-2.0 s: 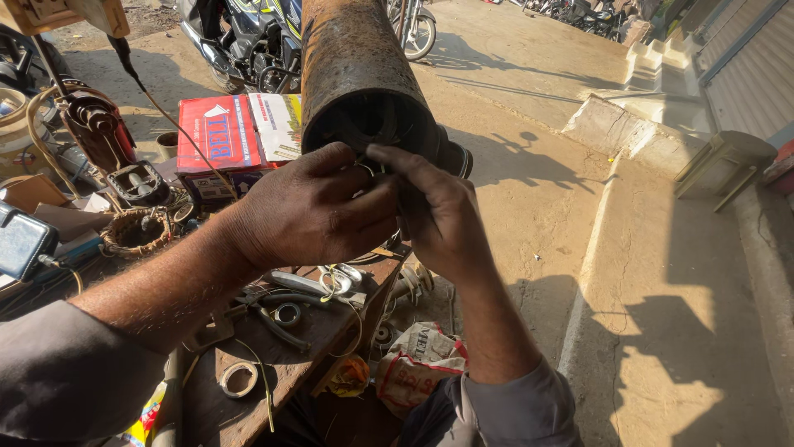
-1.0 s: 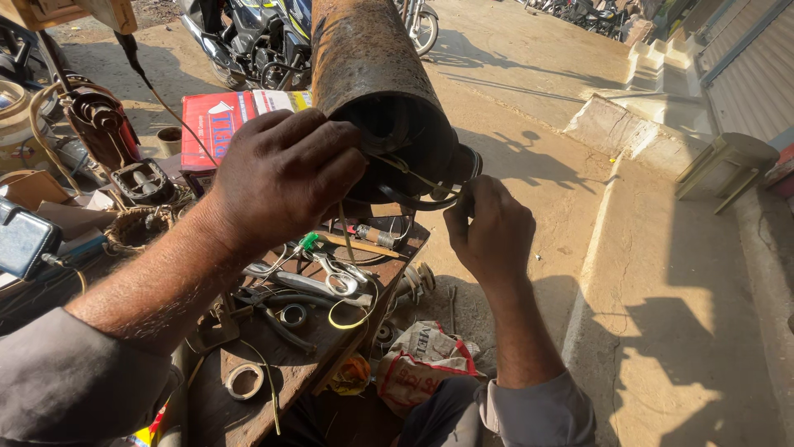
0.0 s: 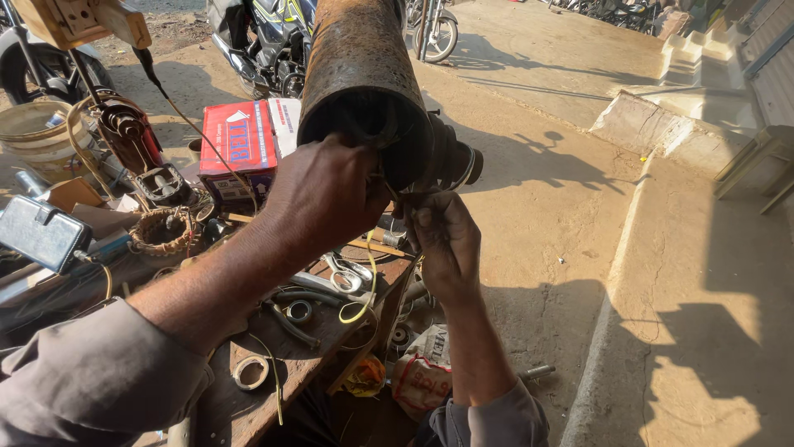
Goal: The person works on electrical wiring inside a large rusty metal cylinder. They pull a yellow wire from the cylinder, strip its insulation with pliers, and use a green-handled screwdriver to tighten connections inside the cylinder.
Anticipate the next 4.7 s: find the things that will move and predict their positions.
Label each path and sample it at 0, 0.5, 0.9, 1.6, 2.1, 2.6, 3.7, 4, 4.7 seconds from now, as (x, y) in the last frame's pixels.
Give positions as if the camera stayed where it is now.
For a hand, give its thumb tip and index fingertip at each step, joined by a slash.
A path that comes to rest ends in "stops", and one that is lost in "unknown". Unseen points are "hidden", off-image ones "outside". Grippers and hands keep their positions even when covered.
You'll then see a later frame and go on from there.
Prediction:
thin yellow wire: (372, 267) (349, 251) (353, 254) (346, 233) (350, 229) (371, 278) (389, 213) (397, 239) (401, 243)
left hand: (386, 182)/(367, 177) (366, 155)/(350, 152) (357, 127)/(348, 123) (361, 125)/(349, 111) (372, 129)/(357, 108) (372, 215)/(367, 192) (360, 233)/(369, 193) (381, 239)/(388, 216) (384, 219)/(385, 215)
right hand: (425, 208)/(417, 209) (401, 230)/(399, 225) (390, 212)/(387, 217) (424, 216)/(416, 229) (436, 223)/(429, 233) (480, 237)/(466, 238) (373, 246)/(376, 240) (372, 246)/(385, 240) (377, 243)/(378, 223)

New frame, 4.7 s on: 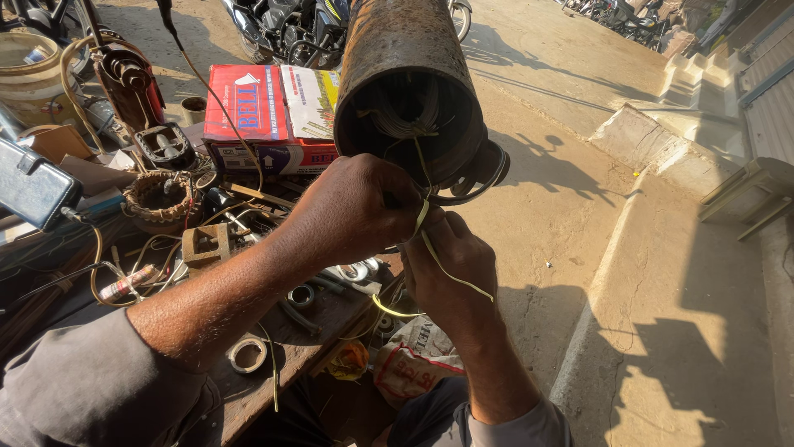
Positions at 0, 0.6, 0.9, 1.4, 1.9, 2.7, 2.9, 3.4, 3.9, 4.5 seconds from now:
thin yellow wire: (428, 242) (419, 206) (464, 235) (513, 243) (507, 235) (441, 297) (447, 300) (355, 293) (355, 203) (353, 163)
large metal scissors: (351, 269) (351, 269) (351, 269) (351, 269) (351, 269) (351, 269) (351, 269) (351, 269) (385, 295) (420, 322)
left hand: (415, 216)/(414, 210) (393, 198)/(403, 190) (396, 140)/(402, 114) (421, 167)/(426, 184) (385, 148)/(391, 139) (402, 104)/(394, 102) (407, 102)/(395, 101) (401, 160)/(397, 184) (387, 212)/(358, 177) (329, 176)/(328, 150)
right hand: (401, 238)/(405, 219) (408, 253)/(423, 239) (479, 261)/(483, 258) (561, 284)/(537, 279) (641, 281)/(595, 291) (455, 416)/(458, 414) (460, 417)/(462, 415) (328, 389)/(322, 372) (341, 259)/(350, 248) (454, 365)/(451, 364)

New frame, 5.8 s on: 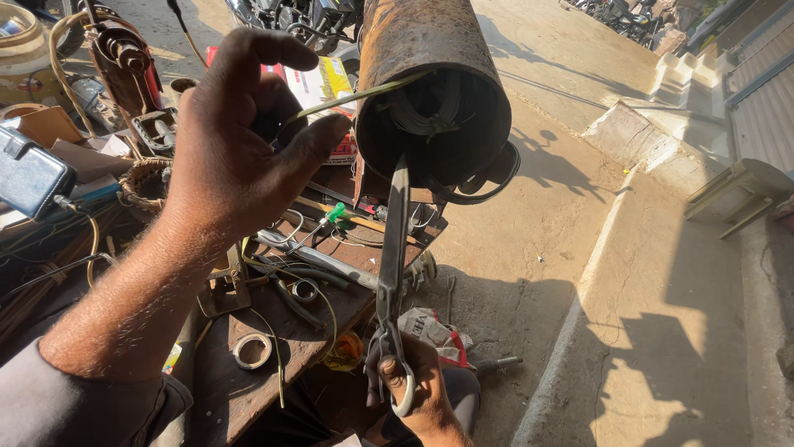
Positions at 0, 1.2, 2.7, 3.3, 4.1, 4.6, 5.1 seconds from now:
thin yellow wire: (316, 109) (294, 214) (230, 161) (255, 184) (338, 281) (356, 296) (373, 305)
large metal scissors: (390, 298) (340, 222) (296, 218) stops
green-handled screwdriver: (336, 214) hidden (316, 200) (315, 221) hidden hidden hidden
left hand: (342, 125)/(311, 64) (418, 84)/(485, 22) (241, 167)/(233, 152) (294, 184)/(282, 162) (388, 143)/(365, 55) (405, 175)/(400, 76) (441, 172)/(431, 76)
right hand: (388, 356)/(374, 365) (357, 250)/(360, 232) (307, 206)/(303, 192) (316, 228)/(301, 211) (318, 218)/(326, 194) (316, 214)/(327, 193) (333, 214)/(343, 204)

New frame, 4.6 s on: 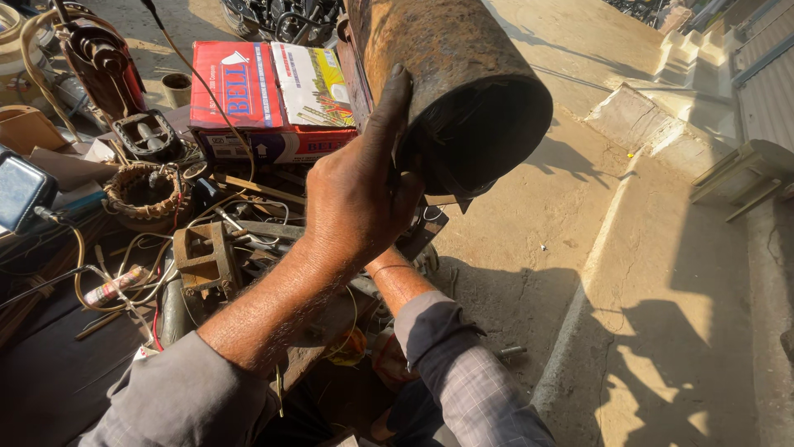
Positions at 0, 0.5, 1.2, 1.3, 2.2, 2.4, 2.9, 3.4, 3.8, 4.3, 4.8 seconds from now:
thin yellow wire: (352, 310) (371, 321) hidden hidden hidden hidden hidden hidden hidden hidden hidden
green-handled screwdriver: hidden hidden (555, 197) (542, 189) (550, 184) (561, 186) (552, 181) (545, 184) (545, 174) (549, 173) (528, 171)
left hand: (401, 178)/(392, 74) (440, 174)/(425, 73) (437, 173)/(411, 71) (439, 175)/(416, 73) (434, 184)/(424, 80) (436, 179)/(414, 72) (433, 172)/(410, 68) (439, 174)/(413, 77) (441, 182)/(418, 82) (455, 177)/(419, 71) (448, 183)/(425, 78)
right hand: (312, 216)/(323, 194) (329, 216)/(339, 205) (534, 194)/(566, 184) (520, 186)/(544, 173) (543, 183)/(563, 170) (551, 187)/(569, 172) (548, 173)/(563, 163) (534, 180)/(546, 164) (535, 172)/(545, 158) (531, 137)/(557, 146) (519, 138)/(554, 130)

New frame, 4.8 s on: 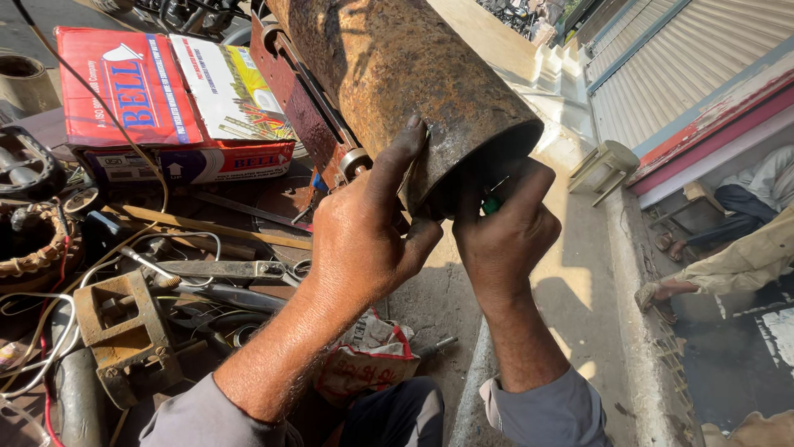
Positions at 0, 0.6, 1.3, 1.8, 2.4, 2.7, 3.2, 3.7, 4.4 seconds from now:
thin yellow wire: hidden hidden (409, 310) (477, 288) (570, 232) (547, 213) (530, 247) (517, 255) (466, 271)
left hand: (427, 222)/(410, 123) (426, 221)/(410, 124) (393, 224)/(413, 218) (427, 245)/(446, 244) (446, 323)/(442, 316) (448, 329)/(440, 324) (438, 334)/(431, 331) (436, 339)/(429, 337) (450, 313)/(451, 274)
right hand: (482, 173)/(517, 169) (491, 162)/(519, 162) (405, 324)/(415, 298) (498, 303)/(514, 296) (591, 248)/(597, 238) (533, 201)/(540, 195) (519, 195)/(524, 192) (513, 196)/(518, 195) (481, 183)/(492, 178)

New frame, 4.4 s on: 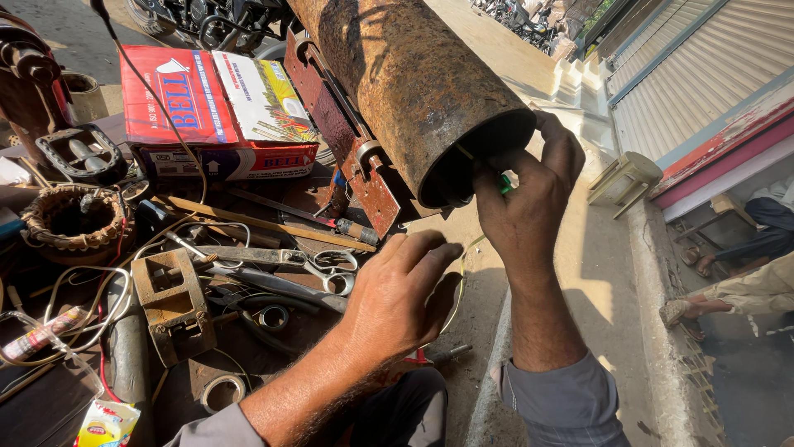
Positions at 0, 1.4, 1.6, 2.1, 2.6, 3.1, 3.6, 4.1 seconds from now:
thin yellow wire: (469, 248) (449, 295) (444, 297) (445, 288) (469, 273) (463, 277) (480, 267) (497, 263)
green-handled screwdriver: (504, 184) hidden hidden (568, 161) (654, 239) (400, 352) hidden hidden
left hand: (453, 284)/(453, 248) (467, 234)/(471, 169) (460, 220)/(462, 165) (457, 231)/(461, 173) (465, 231)/(473, 206) (459, 244)/(462, 223) (454, 223)/(447, 220) (474, 223)/(464, 220)
right hand: (484, 171)/(493, 166) (483, 184)/(489, 166) (480, 185)/(492, 179) (532, 130)/(532, 160) (691, 195)/(649, 238) (396, 335)/(388, 354) (345, 361)/(335, 348) (491, 198)/(506, 175)

